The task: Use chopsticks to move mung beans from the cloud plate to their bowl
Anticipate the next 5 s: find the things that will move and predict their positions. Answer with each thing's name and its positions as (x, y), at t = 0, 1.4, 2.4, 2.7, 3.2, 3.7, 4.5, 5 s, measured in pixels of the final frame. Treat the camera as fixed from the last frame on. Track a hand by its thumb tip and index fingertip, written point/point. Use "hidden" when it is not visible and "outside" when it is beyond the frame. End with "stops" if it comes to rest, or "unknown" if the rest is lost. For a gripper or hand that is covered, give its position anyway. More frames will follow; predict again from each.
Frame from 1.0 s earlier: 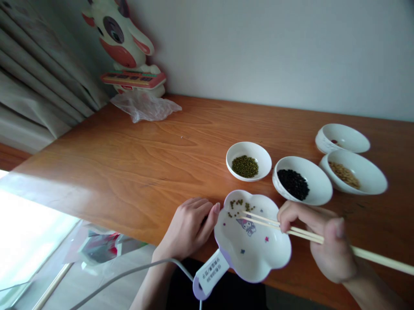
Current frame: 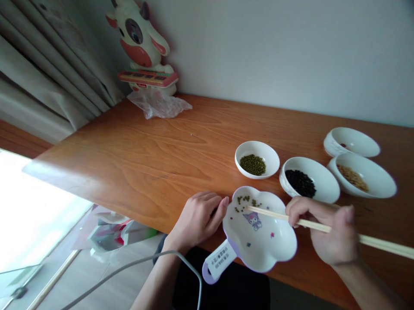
pair of wooden chopsticks: (320, 227) (333, 228) (334, 229) (340, 224) (347, 208) (308, 224) (355, 200) (308, 231)
right hand: (356, 210)/(295, 230) (375, 220)/(302, 229) (365, 224)/(302, 227) (402, 214)/(312, 228) (386, 179)/(307, 202) (321, 204)/(278, 223) outside/(324, 190) (320, 216)/(278, 231)

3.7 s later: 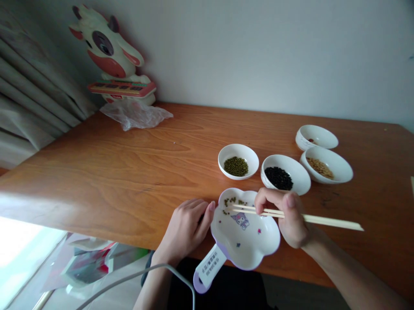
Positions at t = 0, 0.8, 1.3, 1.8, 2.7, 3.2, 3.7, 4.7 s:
pair of wooden chopsticks: (285, 215) (317, 189) (285, 222) (283, 220) (289, 221) (285, 218) (302, 207) (286, 214)
right hand: (291, 196)/(261, 219) (362, 166)/(294, 183) (291, 207)/(262, 227) (289, 200)/(260, 228) (295, 208)/(266, 227) (291, 203)/(263, 224) (327, 183)/(280, 216) (290, 198)/(265, 222)

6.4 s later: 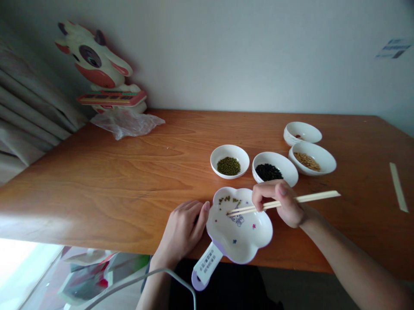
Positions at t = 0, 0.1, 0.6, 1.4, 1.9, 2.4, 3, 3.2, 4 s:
pair of wooden chopsticks: (276, 204) (277, 203) (298, 180) (275, 204) (303, 212) (297, 235) (318, 264) (335, 284) (311, 245)
left hand: (208, 207)/(203, 223) (208, 207)/(203, 224) (209, 206)/(202, 224) (209, 206)/(202, 224) (209, 207)/(202, 225) (210, 207)/(208, 221) (214, 253)/(208, 273) (210, 239)/(200, 263) (212, 237)/(198, 260)
right hand: (281, 186)/(262, 215) (283, 185)/(263, 216) (331, 152)/(279, 182) (286, 183)/(259, 212) (278, 197)/(278, 212) (272, 216)/(275, 230) (306, 244)/(297, 253) (321, 255)/(307, 263) (294, 224)/(281, 232)

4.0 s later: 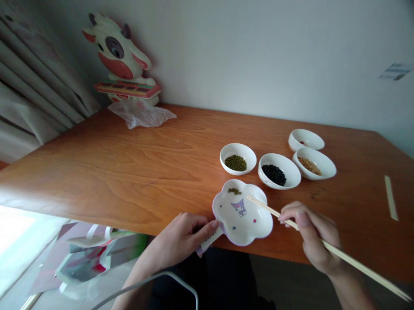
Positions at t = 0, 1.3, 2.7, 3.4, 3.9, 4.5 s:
pair of wooden chopsticks: (310, 234) (292, 205) (302, 180) (294, 196) stops
left hand: (220, 223)/(204, 244) (226, 187)/(215, 196) stops
right hand: (297, 216)/(283, 223) (294, 197)/(271, 206) (337, 161)/(290, 180) (299, 184)/(273, 201) (294, 183)/(272, 202) (299, 188)/(271, 202)

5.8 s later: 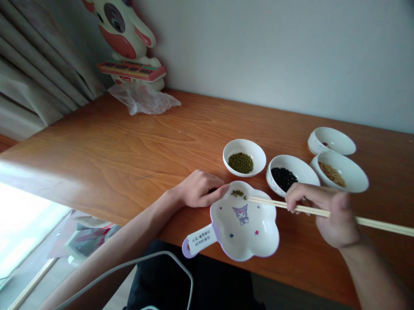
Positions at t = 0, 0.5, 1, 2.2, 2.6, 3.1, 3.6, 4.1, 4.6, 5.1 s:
pair of wooden chopsticks: (320, 213) (312, 216) (309, 216) (317, 216) (312, 216) (325, 211) (330, 243) (306, 248) (330, 246) (306, 238)
right hand: (348, 197)/(295, 215) (324, 204)/(281, 214) (311, 198)/(279, 214) (342, 201)/(287, 215) (319, 202)/(282, 215) (379, 193)/(297, 211) (373, 230)/(298, 228) (326, 236)/(278, 233) (373, 235)/(291, 225) (324, 226)/(277, 227)

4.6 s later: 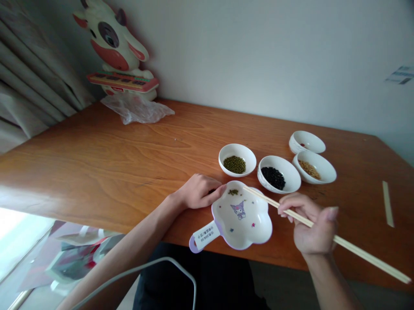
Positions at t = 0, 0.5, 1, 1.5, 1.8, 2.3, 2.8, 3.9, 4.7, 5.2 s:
pair of wooden chopsticks: (309, 224) (292, 222) (308, 218) (311, 233) (303, 230) (313, 223) (297, 217) (282, 212) (285, 213) (281, 212)
right hand: (335, 210)/(280, 213) (304, 209)/(270, 217) (330, 200)/(279, 208) (333, 220)/(285, 223) (315, 214)/(278, 222) (336, 206)/(286, 214) (312, 199)/(270, 211) (293, 196)/(262, 212) (295, 200)/(265, 211) (285, 199)/(262, 211)

